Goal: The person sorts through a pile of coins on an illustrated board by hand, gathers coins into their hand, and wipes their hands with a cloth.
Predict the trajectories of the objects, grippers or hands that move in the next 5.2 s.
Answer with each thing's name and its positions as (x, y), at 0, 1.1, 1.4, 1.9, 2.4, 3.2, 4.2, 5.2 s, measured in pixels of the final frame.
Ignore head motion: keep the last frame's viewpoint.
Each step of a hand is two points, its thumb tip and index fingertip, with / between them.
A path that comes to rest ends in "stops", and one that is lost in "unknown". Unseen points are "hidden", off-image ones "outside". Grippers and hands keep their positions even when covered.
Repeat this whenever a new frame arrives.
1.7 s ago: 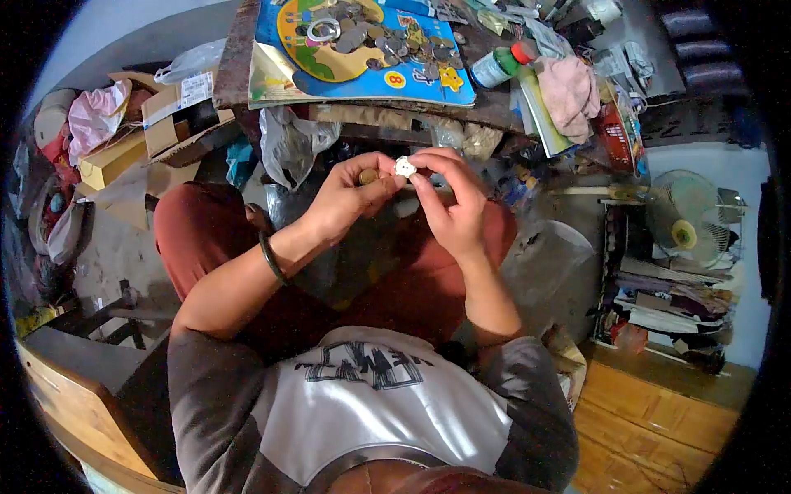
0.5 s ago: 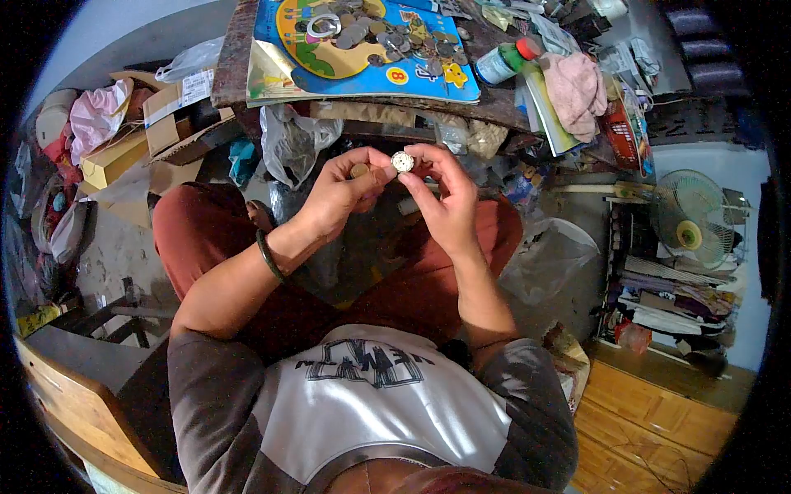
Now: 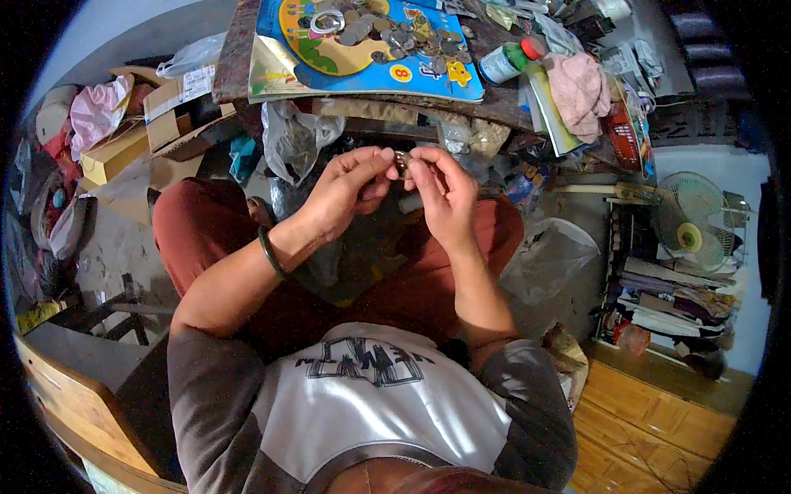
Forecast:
small white watch dial: (402, 162) hidden hidden outside hidden hidden hidden hidden
handful of coins: hidden outside hidden hidden hidden hidden (343, 22) hidden
left hand: (385, 152)/(392, 177) outside outside outside outside (455, 122)/(430, 137) outside (406, 22)/(421, 41)
right hand: (415, 165)/(409, 159) outside outside outside outside (400, 40)/(404, 22) (418, 37)/(425, 23) (432, 3)/(429, 1)

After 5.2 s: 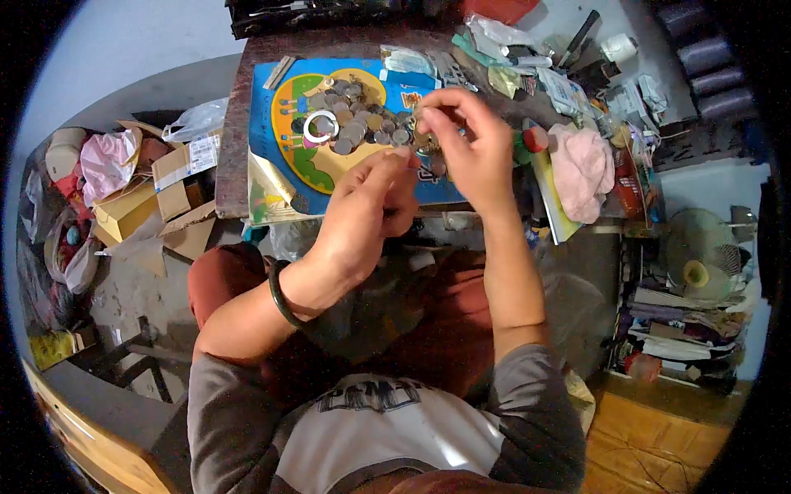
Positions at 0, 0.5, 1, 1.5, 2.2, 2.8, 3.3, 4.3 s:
thin sewing needle: hidden hidden (423, 139) (423, 143) (459, 188) hidden hidden (459, 193)
left hand: (399, 148)/(416, 165) (401, 150)/(416, 152) (404, 154)/(414, 159) (404, 155)/(419, 165) (452, 226)/(444, 259) (437, 221)/(435, 251) (439, 216)/(440, 246) (441, 213)/(457, 225)
right hand: (428, 113)/(425, 108) (419, 147)/(414, 137) (437, 127)/(432, 132) (442, 132)/(434, 133) (486, 175)/(487, 166) (468, 217)/(459, 199) (457, 214)/(456, 196) (497, 173)/(482, 163)

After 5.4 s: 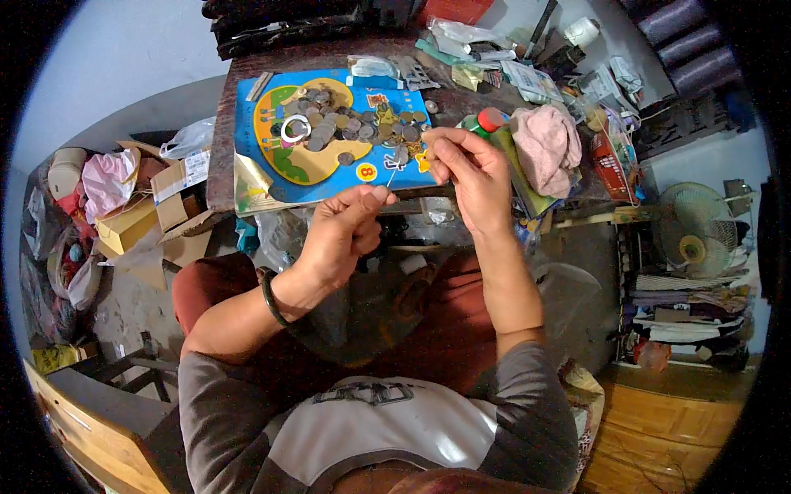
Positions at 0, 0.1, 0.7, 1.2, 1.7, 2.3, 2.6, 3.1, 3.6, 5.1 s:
thin sewing needle: (392, 178) (384, 174) hidden hidden (584, 61) hidden hidden hidden hidden hidden
left hand: (376, 192)/(386, 205) (372, 185)/(380, 195) (295, 136)/(315, 147) (338, 149)/(356, 163) (366, 152)/(379, 179) (440, 195)/(433, 225) (442, 191)/(435, 218) (441, 186)/(436, 214) (424, 190)/(422, 219) (374, 186)/(381, 210)
right hand: (435, 145)/(428, 136) (432, 137)/(428, 129) outside (366, 112)/(362, 117) (608, 58)/(601, 55) (615, 26)/(615, 28) (612, 25)/(612, 28) (603, 27)/(603, 29) (532, 33)/(530, 28) (338, 112)/(334, 102)

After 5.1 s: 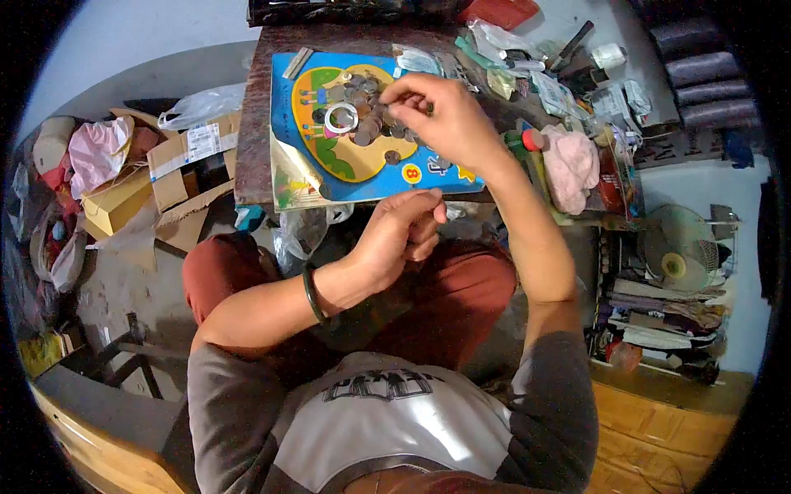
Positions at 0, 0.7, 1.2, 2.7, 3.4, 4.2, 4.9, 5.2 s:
short metal pin: hidden hidden hidden (443, 133) (441, 143) (437, 143) (451, 114) outside
left hand: (432, 195)/(437, 219) (425, 191)/(429, 217) (424, 189)/(428, 216) (414, 158)/(427, 162) (421, 161)/(427, 168) (433, 169)/(436, 180) (435, 167)/(446, 170) (429, 155)/(439, 185)
right hand: (397, 110)/(392, 98) (401, 111)/(391, 102) (370, 118)/(360, 108) (463, 122)/(454, 117) (466, 124)/(465, 119) (449, 149)/(438, 142) (468, 98)/(456, 101) (416, 5)/(413, 6)

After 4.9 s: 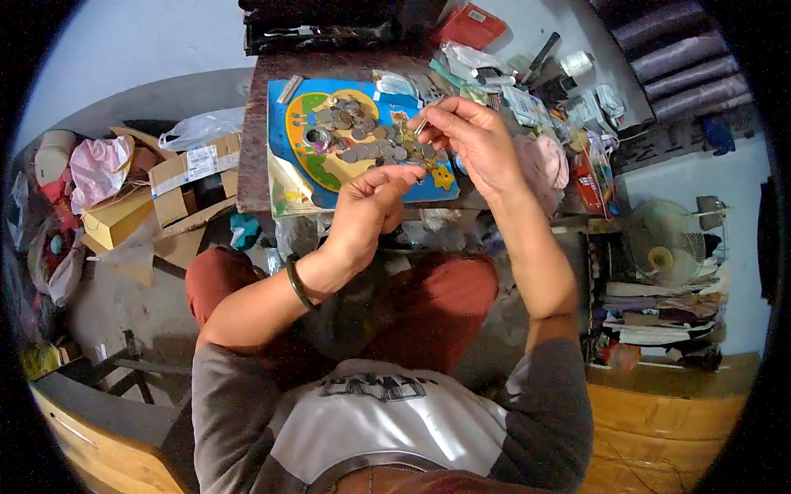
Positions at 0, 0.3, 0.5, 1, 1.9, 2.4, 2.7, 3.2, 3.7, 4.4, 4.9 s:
short metal pin: (420, 127) (388, 27) (377, 9) (381, 22) hidden hidden hidden hidden hidden hidden hidden
left hand: (408, 173)/(419, 175) (403, 164)/(413, 189) (399, 162)/(411, 186) (402, 167)/(412, 187) (408, 169)/(414, 195) (410, 169)/(415, 195) (415, 173)/(420, 199) (419, 178)/(424, 204) (427, 195)/(431, 223) (413, 186)/(420, 210) (403, 183)/(409, 208)
right hand: (433, 112)/(423, 116) (388, 37)/(386, 37) (383, 20)/(385, 19) (391, 23)/(393, 24) (319, 68)/(321, 69) (333, 36)/(336, 36) (374, 16)/(376, 15) (382, 16)/(382, 14) (391, 131)/(390, 127) (378, 134)/(377, 132) (393, 122)/(391, 118)

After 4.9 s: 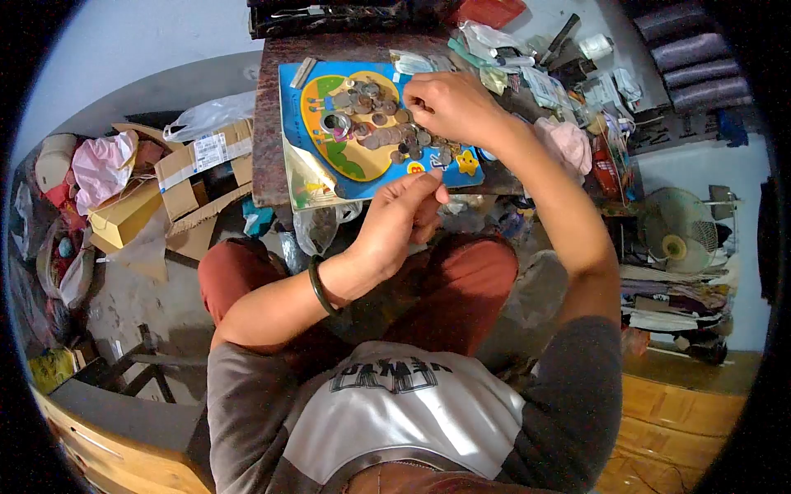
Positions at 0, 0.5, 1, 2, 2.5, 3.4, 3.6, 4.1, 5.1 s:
left hand: (432, 174)/(439, 200) (437, 173)/(445, 202) (439, 171)/(447, 198) (424, 139)/(424, 133) (421, 134)/(427, 140) (423, 138)/(441, 146) unknown
right hand: (417, 107)/(414, 102) (422, 117)/(422, 115) (422, 124)/(416, 119) (436, 157)/(432, 155) (438, 121)/(427, 125) (440, 111)/(434, 121) (441, 110)/(432, 120) (436, 113)/(431, 120) (446, 103)/(440, 108)

